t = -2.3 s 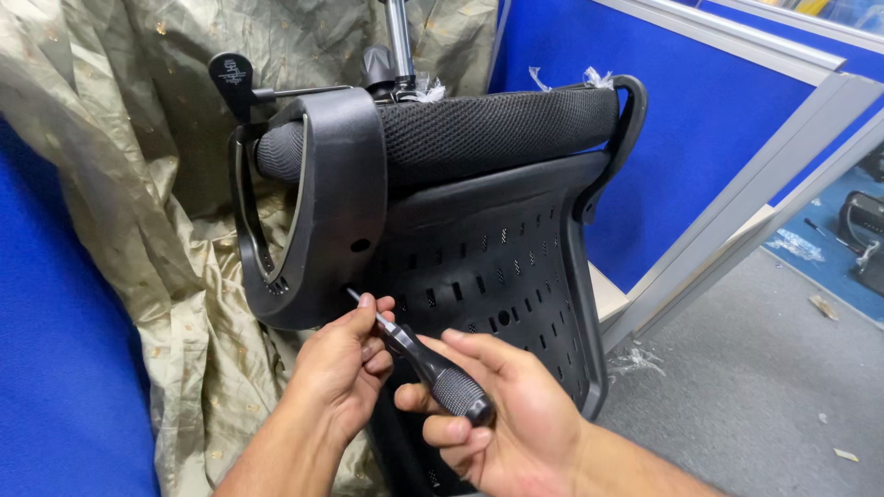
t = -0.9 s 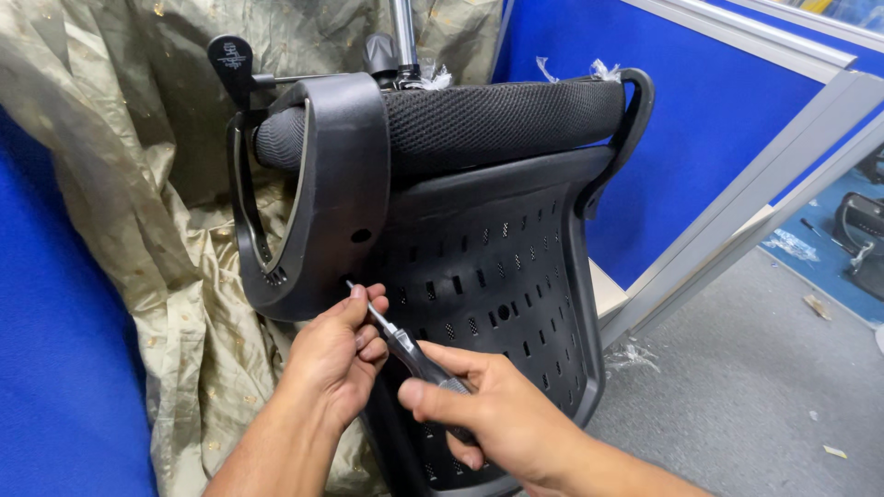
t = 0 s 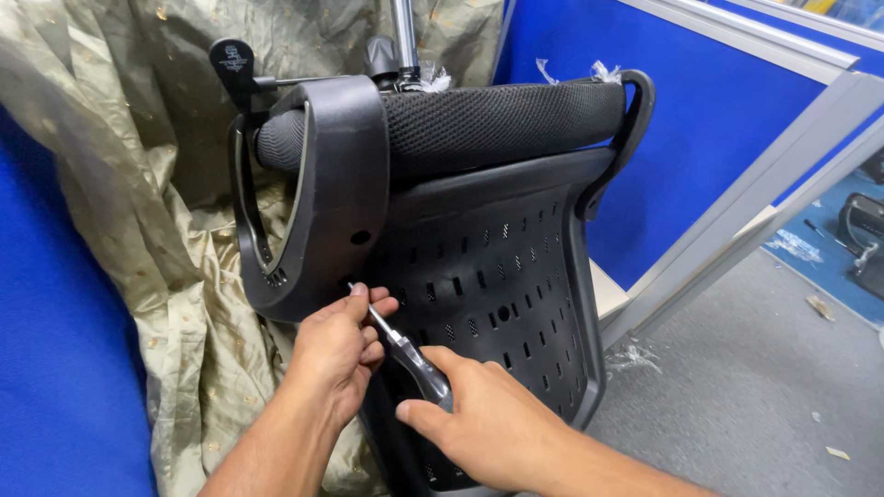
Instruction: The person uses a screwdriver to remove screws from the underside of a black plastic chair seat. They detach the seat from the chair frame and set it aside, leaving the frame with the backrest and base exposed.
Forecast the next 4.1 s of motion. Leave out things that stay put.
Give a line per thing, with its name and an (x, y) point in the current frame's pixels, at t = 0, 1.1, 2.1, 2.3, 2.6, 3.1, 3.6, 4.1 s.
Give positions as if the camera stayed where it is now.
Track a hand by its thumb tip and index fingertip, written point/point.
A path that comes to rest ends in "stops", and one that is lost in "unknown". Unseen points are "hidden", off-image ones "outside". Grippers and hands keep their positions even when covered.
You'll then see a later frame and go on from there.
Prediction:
black-handled screwdriver: (412, 359) (416, 362) (417, 357) (395, 366) (411, 370) (409, 344) (408, 362) (423, 356)
left hand: (359, 285)/(383, 296) (358, 279)/(379, 284) (352, 282)/(382, 288) (343, 278)/(370, 279) (353, 281)/(380, 287) (345, 278)/(375, 278) (351, 277)/(381, 279) (365, 279)/(388, 286)
right hand: (406, 410)/(414, 375) (395, 404)/(396, 341) (410, 409)/(417, 381) (422, 357)/(366, 377) (400, 410)/(397, 363) (412, 381)/(410, 325) (399, 406)/(413, 397) (420, 417)/(428, 360)

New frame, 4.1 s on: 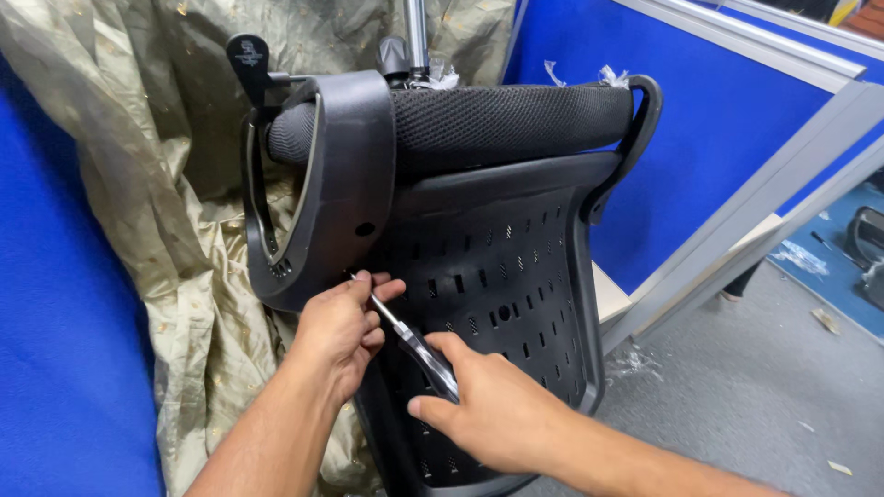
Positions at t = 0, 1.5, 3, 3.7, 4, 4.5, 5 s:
black-handled screwdriver: (418, 349) (413, 354) (415, 358) (397, 352) (394, 366) (400, 364) (403, 358)
left hand: (362, 274)/(384, 280) (361, 281)/(393, 281) (360, 282)/(389, 276) (355, 295)/(395, 305) (360, 295)/(381, 317) (363, 294)/(386, 312) (362, 287)/(390, 302)
right hand: (415, 407)/(423, 352) (412, 336)/(380, 362) (435, 353)/(397, 382) (402, 394)/(406, 389) (433, 342)/(392, 341) (399, 333)/(390, 327) (434, 356)/(403, 423)

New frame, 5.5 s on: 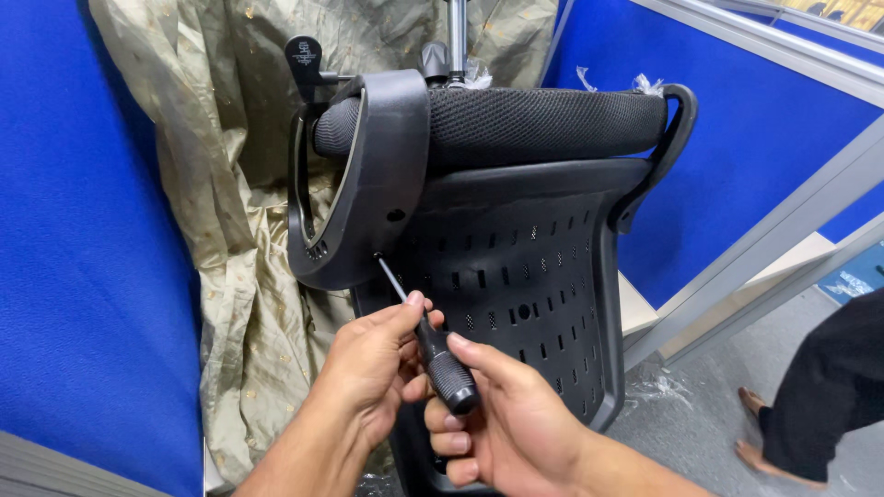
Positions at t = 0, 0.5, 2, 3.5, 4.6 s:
left hand: (420, 287)/(441, 314) (414, 291)/(429, 317) (414, 293)/(444, 293) (406, 287)/(437, 292) (414, 291)/(436, 289)
right hand: (455, 335)/(430, 400) (448, 341)/(451, 393) (451, 351)/(460, 411) (470, 338)/(414, 392) (490, 322)/(472, 388)

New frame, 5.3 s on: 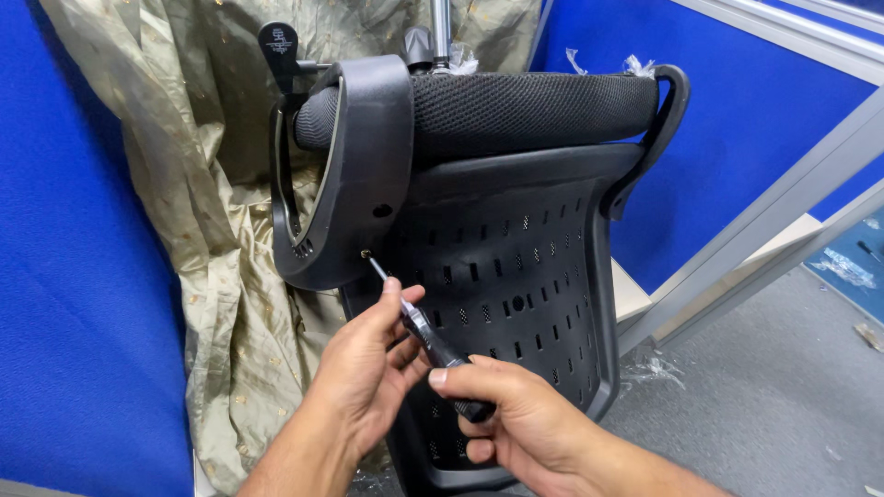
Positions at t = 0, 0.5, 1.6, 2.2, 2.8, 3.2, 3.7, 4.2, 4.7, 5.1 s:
black-handled screwdriver: (430, 338) (430, 346) (408, 350) (420, 357) (449, 374) (459, 375) (455, 349) (443, 340) stops
left hand: (389, 288)/(420, 297) (408, 283)/(423, 295) (381, 273)/(412, 249) (370, 272)/(404, 267) (361, 256)/(379, 266) (367, 255)/(374, 260) (368, 260)/(372, 259) stops
right hand: (440, 370)/(446, 379) (438, 381)/(451, 395) (444, 363)/(406, 415) (427, 376)/(434, 410) (467, 420)/(478, 427) (486, 422)/(500, 429) (473, 387)/(479, 402) (459, 373)/(477, 400) (457, 377)/(480, 402) (457, 366)/(455, 391)

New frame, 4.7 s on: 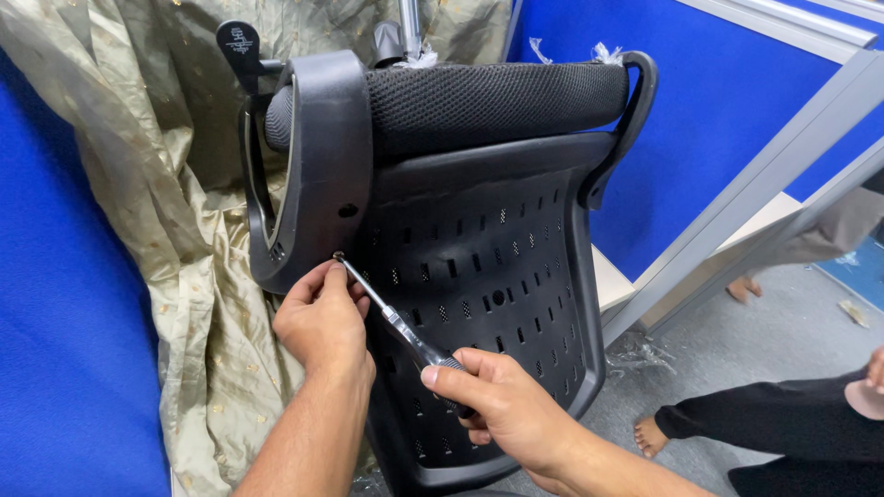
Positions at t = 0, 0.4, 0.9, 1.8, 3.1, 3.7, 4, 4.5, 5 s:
black-handled screwdriver: (412, 338) (413, 335) (429, 340) (407, 326) (427, 347) (420, 316) (418, 309) (417, 311) (412, 296)
left hand: (335, 263)/(341, 260) (336, 263)/(341, 262) (338, 254)/(343, 268) (416, 353)/(434, 356) (300, 245)/(298, 234) (309, 154)/(321, 180) (308, 153)/(325, 184) (310, 154)/(326, 192) (314, 159)/(314, 186)
right hand: (427, 372)/(451, 395) (426, 360)/(426, 386) (450, 366)/(436, 388) (419, 378)/(417, 384) (465, 380)/(420, 342) (445, 327)/(413, 289) (441, 321)/(406, 289) (442, 314)/(416, 306) (399, 328)/(405, 261)

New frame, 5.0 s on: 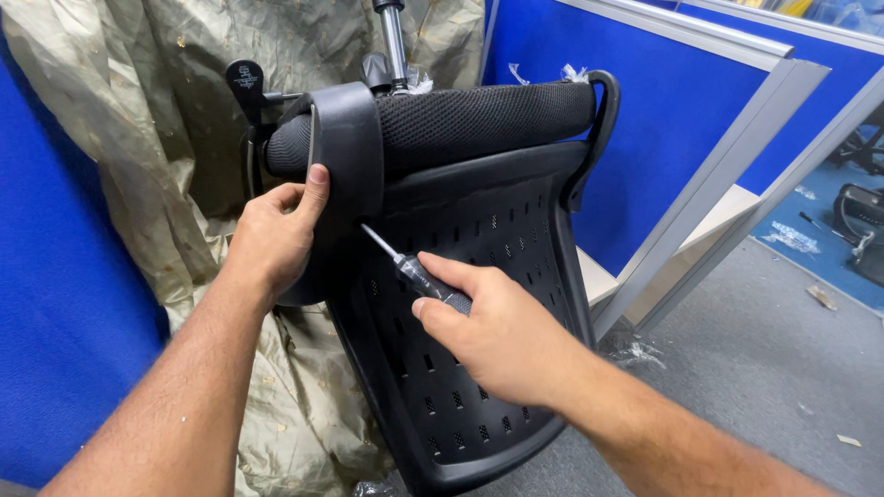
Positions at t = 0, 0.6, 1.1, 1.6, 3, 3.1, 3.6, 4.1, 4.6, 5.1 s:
black-handled screwdriver: (421, 280) (427, 270) (426, 280) (414, 275) (417, 305) (412, 295) (420, 292) stops
left hand: (324, 171)/(321, 198) (322, 175)/(317, 201) (323, 177)/(316, 207) (323, 174)/(318, 199) (370, 233)/(396, 256) (370, 230)/(394, 253) (371, 231)/(394, 251) (368, 231)/(392, 245) (368, 234)/(396, 249) (367, 234)/(396, 255)
right hand: (413, 306)/(412, 253) (426, 273)/(417, 276) (420, 320)/(424, 259) (425, 320)/(413, 233) (412, 333)/(401, 281) (408, 329)/(404, 272) (442, 308)/(428, 296) (460, 293)/(415, 300) (431, 312)/(420, 295) (444, 319)/(427, 282)

